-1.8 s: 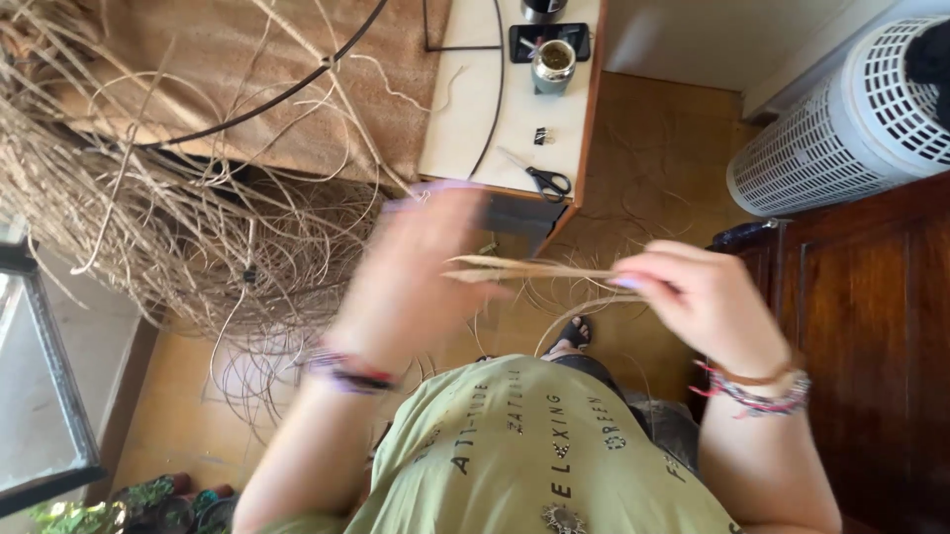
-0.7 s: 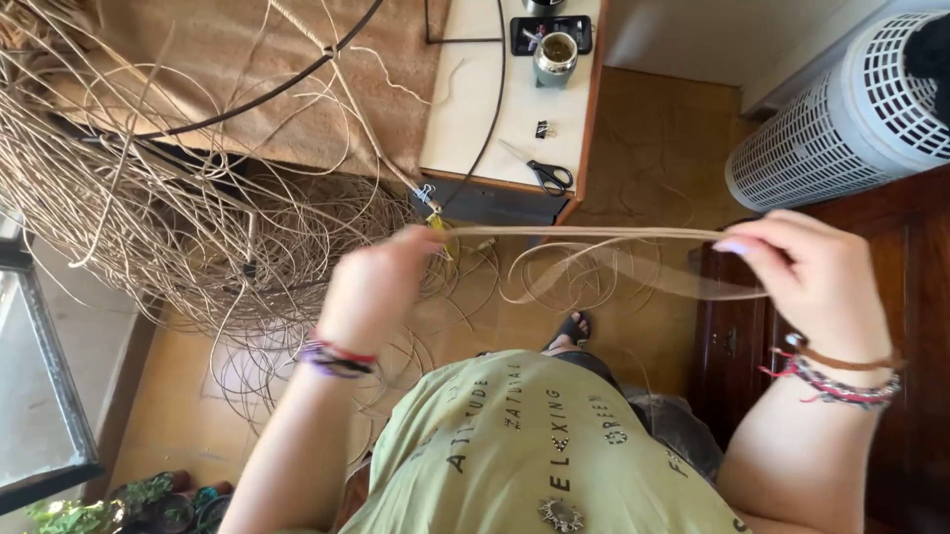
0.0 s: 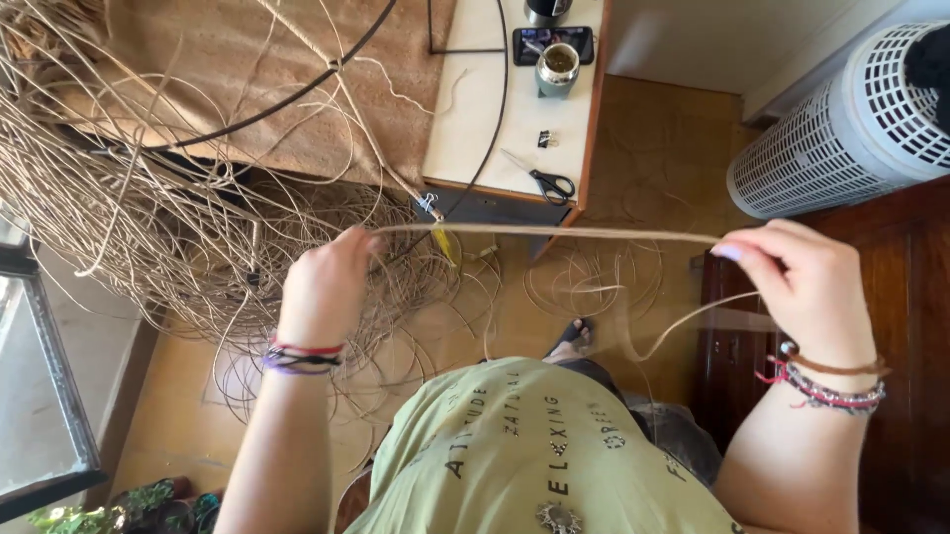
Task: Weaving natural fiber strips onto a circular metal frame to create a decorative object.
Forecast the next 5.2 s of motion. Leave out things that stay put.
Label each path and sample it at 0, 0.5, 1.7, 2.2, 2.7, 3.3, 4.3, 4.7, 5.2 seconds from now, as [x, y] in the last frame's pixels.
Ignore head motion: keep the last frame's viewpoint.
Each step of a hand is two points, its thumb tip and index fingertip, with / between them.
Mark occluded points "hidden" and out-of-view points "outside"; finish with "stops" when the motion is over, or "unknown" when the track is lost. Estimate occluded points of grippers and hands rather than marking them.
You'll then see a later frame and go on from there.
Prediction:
long tan fiber strand: [579, 231] [575, 252] [552, 268] [533, 284] [497, 268] [468, 240] [286, 96] outside outside
left hand: [371, 240]/[375, 257] [481, 292]/[488, 276] [506, 301]/[519, 273] [539, 303]/[540, 232] [419, 280]/[411, 286] [374, 238]/[372, 247] [276, 134]/[291, 147] outside outside
right hand: [723, 248]/[720, 246] [640, 259]/[637, 263] [584, 263]/[586, 271] [531, 279]/[537, 289] [577, 270]/[570, 278] [566, 255]/[567, 266] [315, 59]/[288, 64] outside outside

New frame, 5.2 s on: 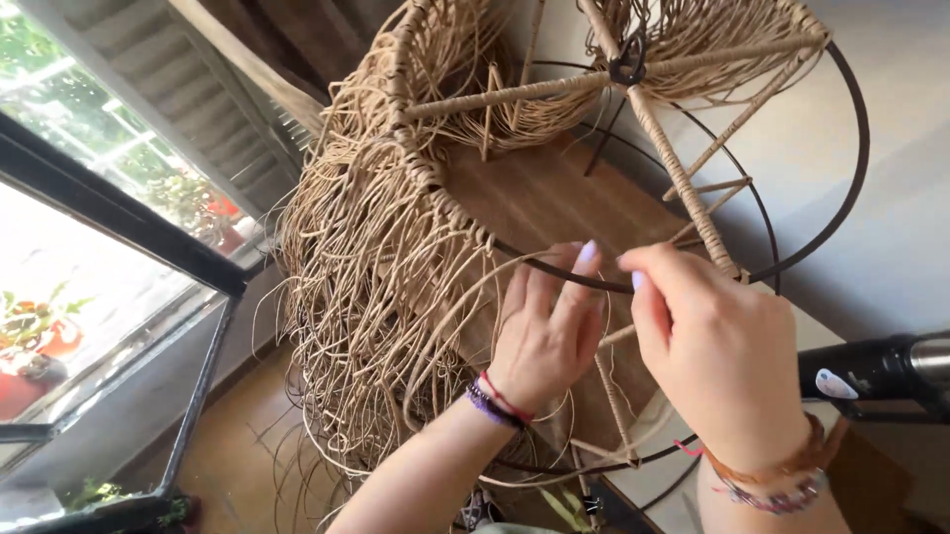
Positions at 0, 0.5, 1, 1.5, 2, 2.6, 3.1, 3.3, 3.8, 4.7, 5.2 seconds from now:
long tan fiber strand: [617, 335] [637, 328] [654, 321] [626, 336] [614, 329] [604, 329] [604, 317] [595, 322] [605, 317] [594, 343] [608, 365]
left hand: [593, 294]/[592, 248] [627, 433]/[629, 419] [670, 286]/[645, 272] [643, 381]/[620, 361] [595, 359]/[610, 332] [598, 342]/[588, 361] [616, 345]/[617, 304] [590, 336]/[577, 361] [630, 345]/[614, 337] [587, 384]/[578, 393] [595, 444]/[584, 441]
right hand: [650, 276]/[630, 269] [638, 387]/[607, 345] [654, 350]/[655, 325] [647, 367]/[635, 348] [614, 359]/[611, 342] [619, 349]/[609, 343] [628, 352]/[609, 351] [622, 344]/[607, 344] [632, 347]/[618, 351] [623, 345]/[603, 344] [637, 354]/[615, 348]

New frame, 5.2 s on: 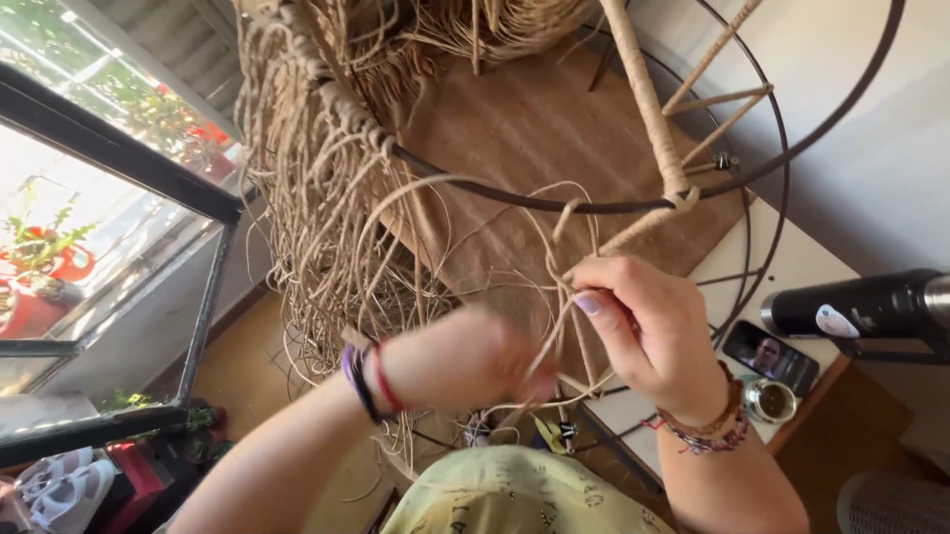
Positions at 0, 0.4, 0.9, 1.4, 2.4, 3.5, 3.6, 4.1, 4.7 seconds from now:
long tan fiber strand: [564, 304] [560, 306] [555, 316] [558, 321] [553, 317] [558, 302] [563, 292] [542, 276] [539, 271]
left hand: [547, 385]/[539, 380] [536, 338]/[521, 344] [463, 398]/[448, 402] [470, 396]/[445, 411] [496, 362]/[501, 364] [528, 340]/[540, 355] [541, 316]/[562, 324] [555, 322]/[528, 284] [530, 250]/[517, 214]
right hand: [587, 294]/[567, 286] [590, 282]/[574, 284] [598, 281]/[581, 281] [596, 285]/[586, 285] [587, 291]/[574, 286] [594, 303]/[582, 298] [594, 303]/[583, 299] [577, 299]/[574, 298] [584, 308]/[581, 288]

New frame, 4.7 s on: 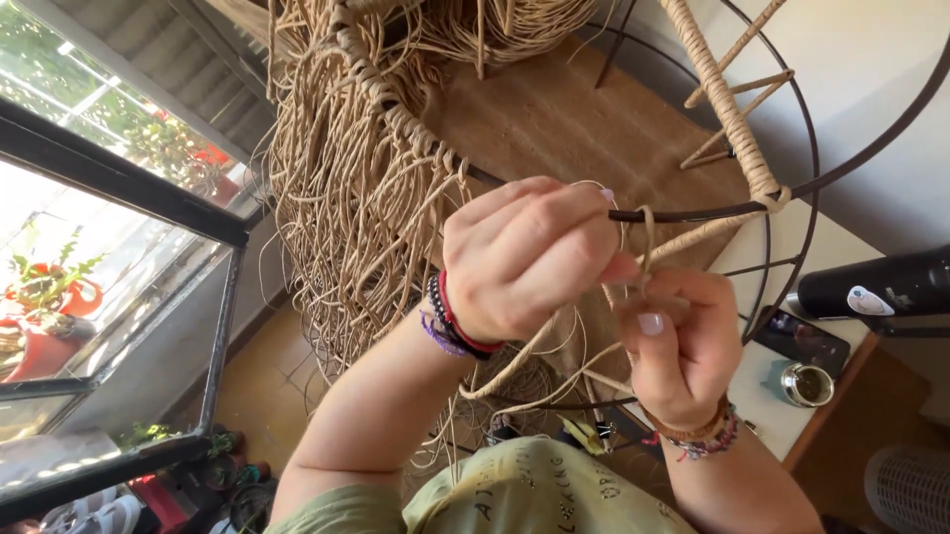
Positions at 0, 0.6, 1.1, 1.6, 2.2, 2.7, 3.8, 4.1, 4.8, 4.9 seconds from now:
long tan fiber strand: [631, 289] [621, 244] [615, 239] [612, 268] [609, 297] [608, 241] [500, 281] hidden hidden hidden
left hand: [636, 271]/[605, 233] [627, 163]/[610, 180] [620, 129]/[606, 154] [533, 282]/[516, 280] [535, 247]/[610, 233] [605, 254]/[584, 287] [472, 360]/[464, 369] [627, 464]/[655, 440] outside outside
right hand: [656, 318]/[647, 296] [633, 313]/[628, 283] [630, 322]/[625, 288] [613, 316]/[570, 289] [565, 350]/[567, 383] [554, 371]/[535, 335] [534, 384]/[522, 330] [629, 433]/[629, 375] outside outside

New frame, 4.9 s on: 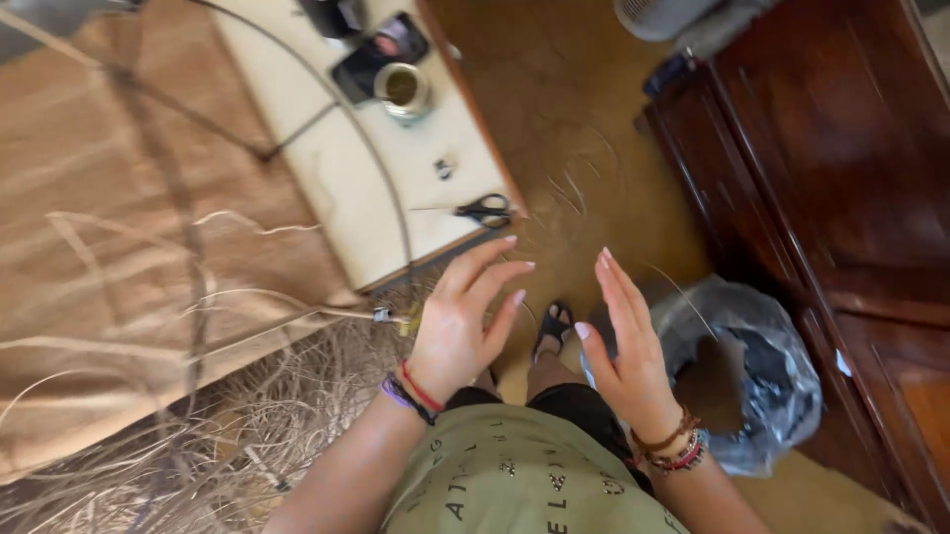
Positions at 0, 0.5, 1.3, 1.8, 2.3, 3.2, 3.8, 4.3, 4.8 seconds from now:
long tan fiber strand: hidden [630, 147] [583, 165] [590, 151] [692, 106] outside outside outside outside
left hand: [517, 290]/[529, 266] [608, 212]/[614, 202] [578, 182]/[578, 175] [598, 186]/[605, 174] [646, 96]/[648, 114] outside outside/[767, 17] outside [681, 98]/[678, 114]
right hand: [585, 322]/[599, 263] [672, 245]/[685, 201] [590, 194]/[597, 170] [621, 158]/[616, 153] [706, 135]/[684, 141] [809, 11]/[777, 36] outside [728, 71]/[734, 87] outside

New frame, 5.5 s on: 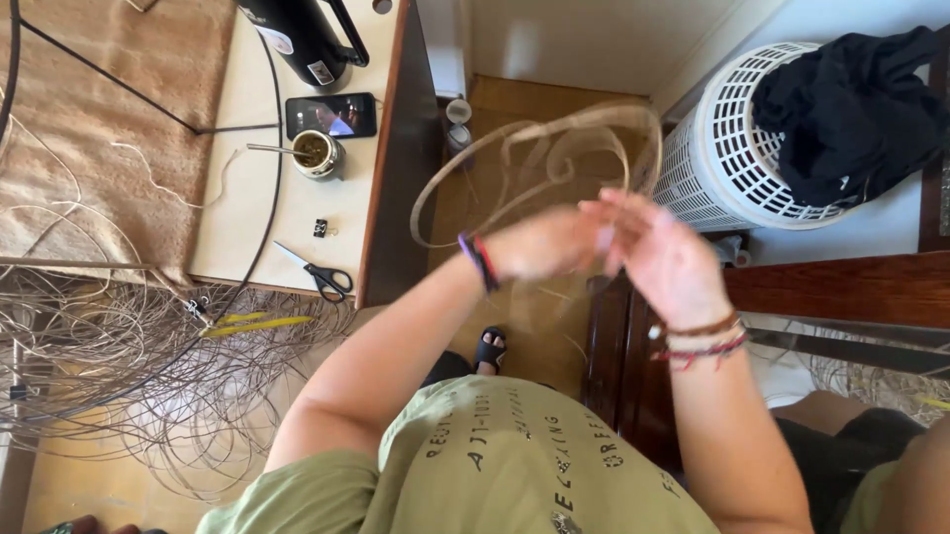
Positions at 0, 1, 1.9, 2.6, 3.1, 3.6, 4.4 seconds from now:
long tan fiber strand: [579, 141] [564, 171] [591, 210] [613, 197] [590, 206] [594, 220] [608, 218]
left hand: [608, 233]/[612, 262] [606, 234]/[597, 261] [566, 261]/[573, 257] [587, 131]/[618, 127] [608, 188]/[612, 202] [549, 98]/[567, 118] [577, 146]/[598, 175]
right hand: [654, 209]/[598, 189] [636, 171]/[615, 181] [611, 181]/[589, 171] [623, 221]/[613, 219] [637, 209]/[624, 224] [627, 239]/[618, 254] [634, 218]/[618, 239]

